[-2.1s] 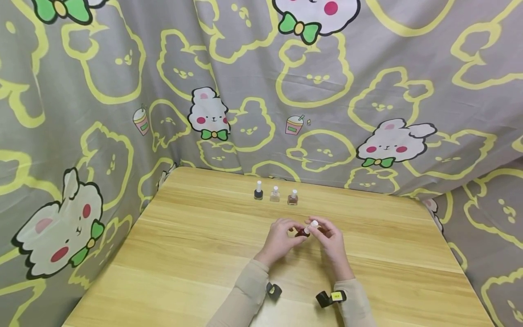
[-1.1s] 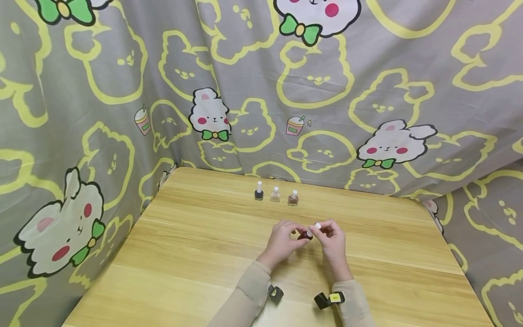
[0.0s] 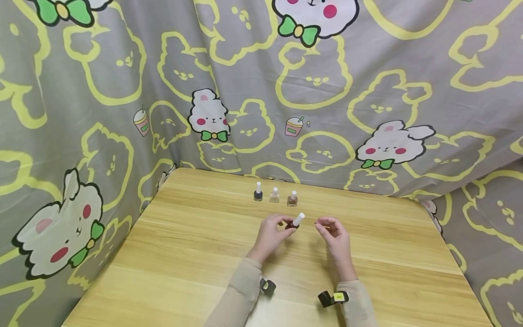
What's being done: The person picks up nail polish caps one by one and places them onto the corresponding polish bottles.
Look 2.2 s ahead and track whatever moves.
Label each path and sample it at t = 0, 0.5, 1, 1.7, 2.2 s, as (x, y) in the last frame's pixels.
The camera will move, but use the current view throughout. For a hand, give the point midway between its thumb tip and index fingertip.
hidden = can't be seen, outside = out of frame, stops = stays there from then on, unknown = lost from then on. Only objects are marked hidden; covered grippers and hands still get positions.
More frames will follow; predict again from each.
dark red nail polish bottle: (292, 225) (273, 214) (255, 210) (240, 200) (242, 195)
white nail polish cap: (299, 219) (277, 208) (259, 202) (243, 192) (243, 187)
left hand: (296, 226) (276, 216) (257, 210) (242, 201) (242, 194)
right hand: (320, 224) (328, 222) (332, 221) (348, 232) (356, 234)

